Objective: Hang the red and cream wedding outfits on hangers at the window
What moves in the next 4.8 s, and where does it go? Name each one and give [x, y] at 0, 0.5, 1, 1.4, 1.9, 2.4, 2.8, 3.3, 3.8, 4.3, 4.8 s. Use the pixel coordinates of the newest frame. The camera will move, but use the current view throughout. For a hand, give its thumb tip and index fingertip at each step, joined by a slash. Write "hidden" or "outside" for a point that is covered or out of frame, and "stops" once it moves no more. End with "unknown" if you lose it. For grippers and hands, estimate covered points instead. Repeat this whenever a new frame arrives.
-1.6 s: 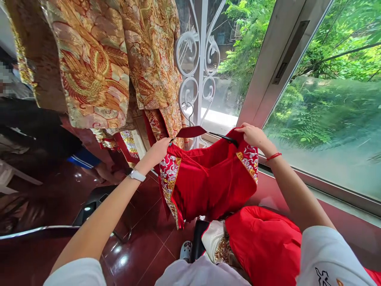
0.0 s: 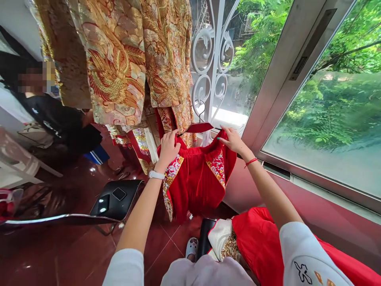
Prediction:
red embroidered skirt: [195, 176] [197, 164] [197, 171] [194, 173] [195, 173] [197, 173] [196, 174] stops
left hand: [177, 142]/[180, 130] [196, 185]/[198, 177] [191, 183]/[192, 182] [197, 199]/[193, 192] [199, 200]/[201, 200] [199, 202]/[201, 199] [196, 204]/[198, 199] [191, 202]/[195, 205] [188, 206]/[189, 201] [185, 206]/[186, 201] unknown
right hand: [221, 138]/[221, 126] [196, 171]/[196, 166] [197, 184]/[195, 183] [200, 193]/[204, 191] [200, 196]/[203, 197] [201, 198]/[206, 201] [204, 180]/[206, 183] [203, 154]/[205, 158] [210, 167]/[213, 165] [211, 165]/[214, 164] [231, 158]/[233, 154]

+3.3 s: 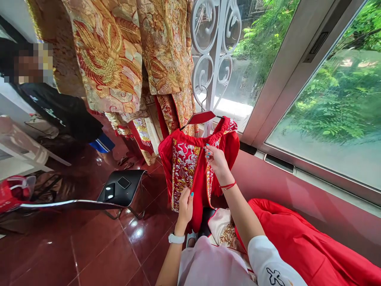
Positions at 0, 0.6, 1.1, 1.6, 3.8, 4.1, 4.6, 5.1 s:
red embroidered skirt: [196, 167] [194, 165] [193, 165] [195, 167] [196, 164] [197, 163] [199, 155] [198, 161]
left hand: [192, 192]/[195, 195] [188, 196]/[190, 191] [185, 195]/[187, 191] unknown
right hand: [204, 145]/[206, 149] [211, 158]/[215, 156] [212, 156]/[215, 155] [233, 150]/[236, 145] [232, 125]/[228, 125] [224, 132]/[232, 122] [229, 119]/[222, 120] [226, 135]/[225, 121]

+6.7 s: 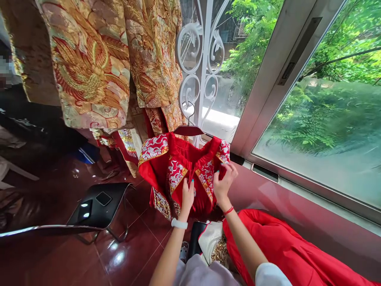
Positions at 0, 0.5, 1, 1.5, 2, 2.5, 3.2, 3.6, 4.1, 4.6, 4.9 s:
red embroidered skirt: [186, 172] [181, 178] [184, 180] [186, 183] [187, 182] [186, 183] [184, 178] [188, 178] [190, 176] [183, 178] [182, 182]
left hand: [191, 182]/[191, 182] [194, 208]/[193, 219] [200, 221]/[198, 234] [195, 228]/[195, 241] [184, 205]/[184, 199] [192, 173]/[190, 183] [189, 175]/[186, 185] [192, 174]/[190, 184] [193, 178]/[189, 186] [192, 180]/[188, 188] [193, 181]/[190, 190]
right hand: [218, 173]/[219, 164] [184, 174]/[189, 183] [187, 159]/[187, 164] [184, 154]/[187, 152] [182, 157]/[185, 157] unknown

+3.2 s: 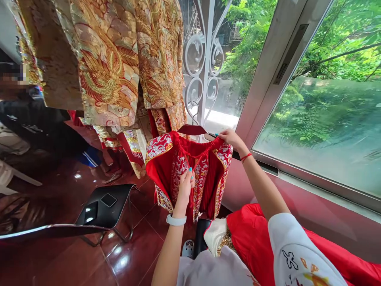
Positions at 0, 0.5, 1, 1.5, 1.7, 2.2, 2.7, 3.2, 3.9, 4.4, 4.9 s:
left hand: [195, 168]/[192, 178] [197, 167]/[195, 177] [198, 170]/[194, 179] [197, 172]/[193, 180] [199, 172]/[196, 182] [201, 175]/[196, 187] [198, 178]/[194, 182] [169, 136]/[165, 138] [166, 147]/[160, 148] [164, 144]/[160, 144] [215, 138]/[225, 132]
right hand: [213, 134]/[223, 140] [227, 130]/[222, 134] [238, 146]/[234, 134] [227, 156]/[228, 148] [196, 161]/[192, 171] [191, 155]/[193, 167] [187, 158]/[194, 162] [189, 159]/[196, 163] [199, 156]/[204, 160] [200, 157]/[207, 161] [193, 159]/[199, 164]

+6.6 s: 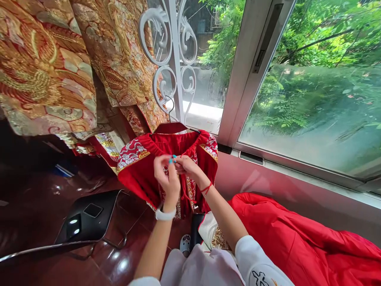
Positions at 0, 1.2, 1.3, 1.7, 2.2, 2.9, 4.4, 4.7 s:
red embroidered skirt: [171, 170] [177, 175] [178, 175] [177, 176] [174, 176] stops
left hand: [179, 155]/[180, 152] [186, 162]/[185, 165] [187, 164]/[184, 172] [184, 165]/[181, 175] [184, 167]/[182, 177] unknown

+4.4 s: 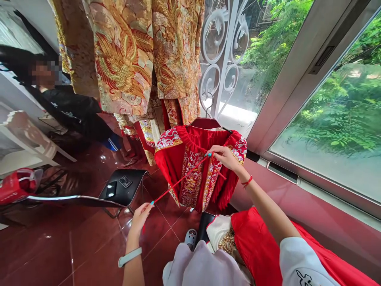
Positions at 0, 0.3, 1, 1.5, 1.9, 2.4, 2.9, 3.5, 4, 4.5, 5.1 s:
left hand: [155, 203]/[153, 207] [173, 182]/[174, 179] [198, 140]/[205, 138] [137, 161]/[135, 159] [122, 160]/[114, 159] [177, 178]/[177, 174] [206, 150]/[204, 153] [196, 150]/[193, 151] [203, 147]/[205, 140] [205, 148]/[209, 145] [198, 144]/[198, 145]
right hand: [209, 153]/[205, 157] [209, 155]/[205, 158] [211, 156]/[206, 157] [219, 160]/[213, 161] [234, 148]/[229, 149] [229, 150]/[224, 149] [229, 154]/[223, 152] [228, 158]/[219, 150] [210, 141]/[209, 145] [206, 146]/[204, 150] [222, 138]/[218, 143]

